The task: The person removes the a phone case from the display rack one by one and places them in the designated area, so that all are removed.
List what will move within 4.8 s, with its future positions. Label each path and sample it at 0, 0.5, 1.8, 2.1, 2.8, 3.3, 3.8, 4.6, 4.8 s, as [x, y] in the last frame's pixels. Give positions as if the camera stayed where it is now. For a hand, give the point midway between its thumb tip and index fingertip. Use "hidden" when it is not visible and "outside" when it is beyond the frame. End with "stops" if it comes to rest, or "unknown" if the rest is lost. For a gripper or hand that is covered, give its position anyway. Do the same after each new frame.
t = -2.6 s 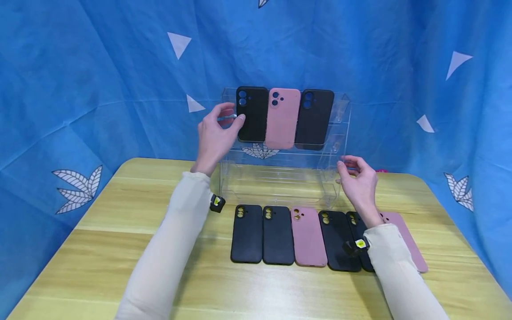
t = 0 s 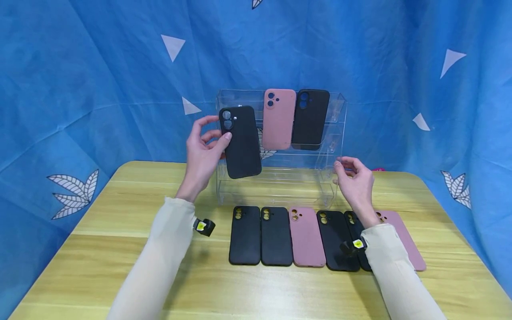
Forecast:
black phone case: [241, 142] [240, 164] [231, 217] [225, 224] [212, 231] [213, 233] stops
left hand: [226, 125] [226, 143] [226, 194] [222, 201] [210, 207] [213, 210] stops

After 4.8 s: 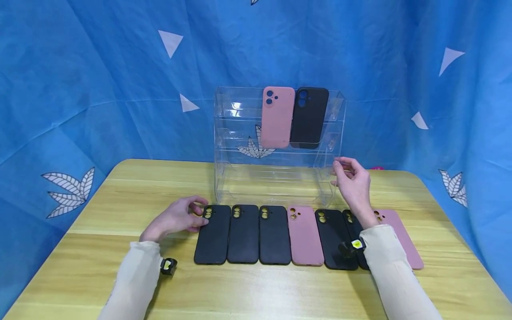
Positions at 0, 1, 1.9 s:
left hand: [211, 211] [224, 155] [255, 123]

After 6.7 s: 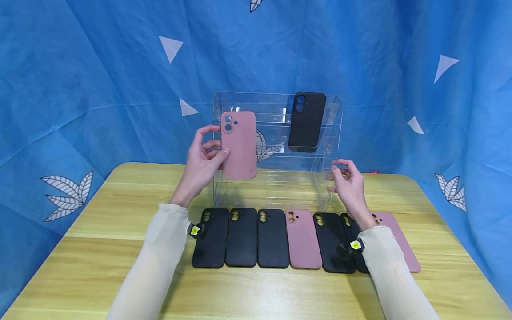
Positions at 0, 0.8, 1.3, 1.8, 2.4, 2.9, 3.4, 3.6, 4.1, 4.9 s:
pink phone case: [239, 145] [230, 160] [221, 168] [209, 180] [195, 197] [186, 211] [180, 225] [180, 230] [183, 231] [183, 234]
left hand: [226, 138] [217, 148] [208, 155] [196, 167] [183, 182] [178, 194] [174, 206] [175, 210] [179, 216] [179, 220]

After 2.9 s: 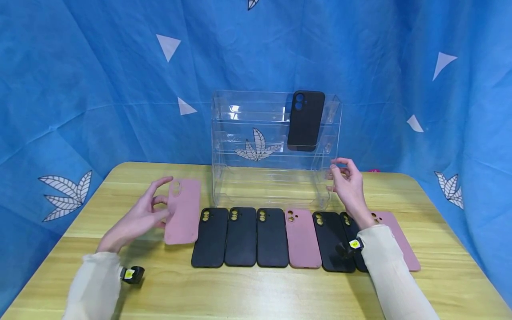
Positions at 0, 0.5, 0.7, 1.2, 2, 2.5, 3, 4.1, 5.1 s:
pink phone case: [182, 211] [176, 225] [177, 230] stops
left hand: [176, 193] [173, 206] [174, 209] [178, 216] [178, 220] [179, 200] [190, 185] [232, 158] [267, 131]

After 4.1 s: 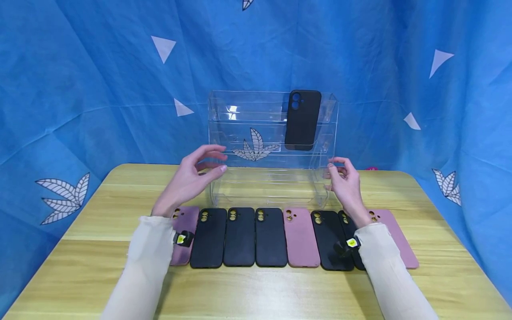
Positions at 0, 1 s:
left hand: [229, 158] [264, 131]

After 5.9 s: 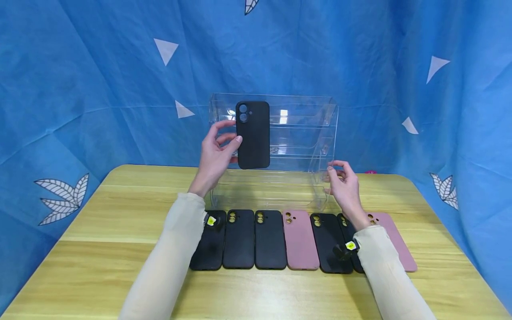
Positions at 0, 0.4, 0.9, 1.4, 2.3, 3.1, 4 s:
black phone case: [253, 135] [242, 142] [226, 152] [212, 162] [176, 188] [150, 211] [143, 232]
left hand: [240, 130] [229, 136] [213, 146] [199, 154] [167, 179] [141, 199] [140, 218]

